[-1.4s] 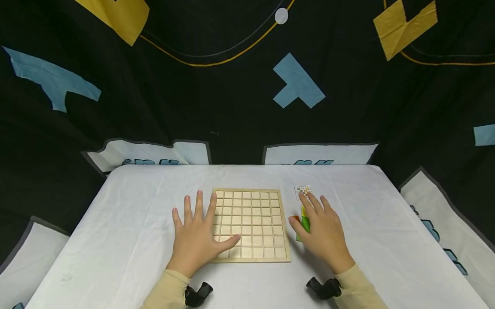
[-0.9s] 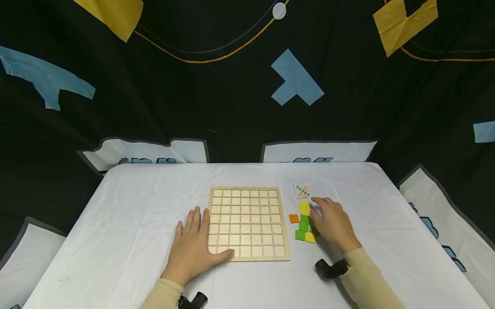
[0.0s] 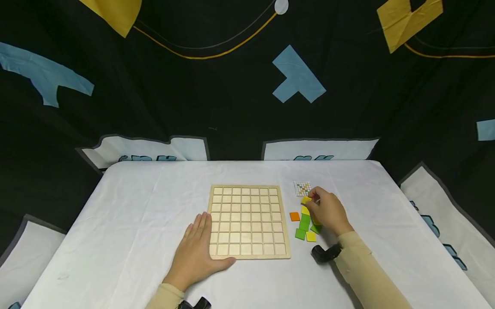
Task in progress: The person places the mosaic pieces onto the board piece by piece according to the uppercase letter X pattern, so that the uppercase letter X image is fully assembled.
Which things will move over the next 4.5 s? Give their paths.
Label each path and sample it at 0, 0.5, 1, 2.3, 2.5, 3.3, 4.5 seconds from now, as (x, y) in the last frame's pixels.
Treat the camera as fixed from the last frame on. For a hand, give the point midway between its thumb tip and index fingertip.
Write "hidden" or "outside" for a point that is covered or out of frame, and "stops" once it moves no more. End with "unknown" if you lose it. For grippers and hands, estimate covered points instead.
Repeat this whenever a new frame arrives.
yellow mosaic tile: (306, 201) (272, 197) (265, 198) stops
yellow mosaic tile: (306, 210) (306, 210) (306, 210) (304, 207) (291, 202) (257, 206) (257, 206)
right hand: (300, 200) (268, 196) (259, 198) (296, 207) (283, 202) (250, 205) (287, 215)

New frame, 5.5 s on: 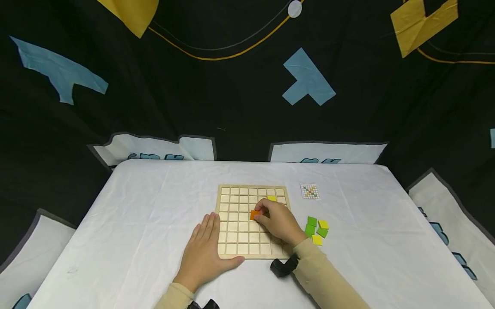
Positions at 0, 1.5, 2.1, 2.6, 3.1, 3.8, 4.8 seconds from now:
yellow mosaic tile: (323, 224) hidden (323, 224) (301, 215) (251, 223) (242, 226) (244, 226)
right hand: (249, 214) (306, 215) (315, 223) (295, 214) (246, 221) (238, 228) (298, 236)

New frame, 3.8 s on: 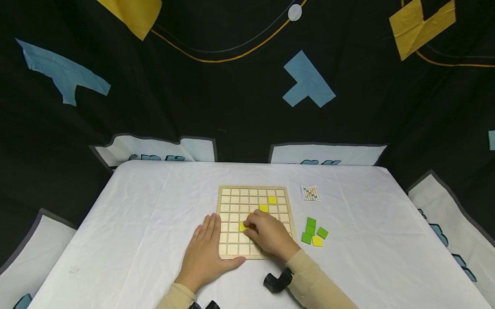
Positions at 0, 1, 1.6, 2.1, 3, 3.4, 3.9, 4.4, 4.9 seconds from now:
yellow mosaic tile: (317, 241) hidden (317, 242) (310, 235) (236, 236) stops
right hand: (239, 228) (298, 237) (309, 242) (303, 235) (232, 235) (227, 237) (236, 241) (290, 218) (303, 220)

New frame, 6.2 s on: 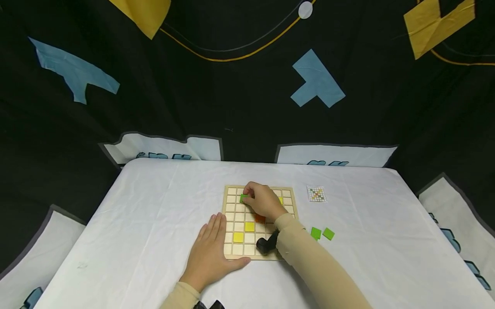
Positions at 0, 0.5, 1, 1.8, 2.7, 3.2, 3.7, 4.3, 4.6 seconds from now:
green mosaic tile: (316, 233) (316, 233) (316, 233) hidden (298, 218) (258, 208) (249, 208) stops
right hand: (238, 197) (234, 198) (239, 201) (304, 223) (290, 219) (251, 207) (243, 206) (251, 211) (277, 221)

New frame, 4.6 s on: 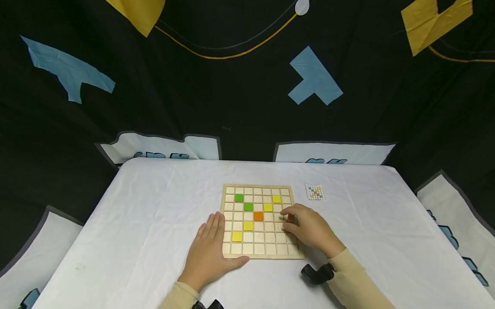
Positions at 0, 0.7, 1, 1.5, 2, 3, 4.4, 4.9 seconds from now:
green mosaic tile: hidden (311, 239) (311, 235) (281, 226) (269, 227) stops
green mosaic tile: (327, 232) (327, 232) (327, 232) (327, 232) (327, 232) (328, 231) (281, 236) (280, 238)
right hand: (275, 220) (305, 240) (304, 234) (276, 226) (263, 226) (314, 228) (273, 234) (274, 237)

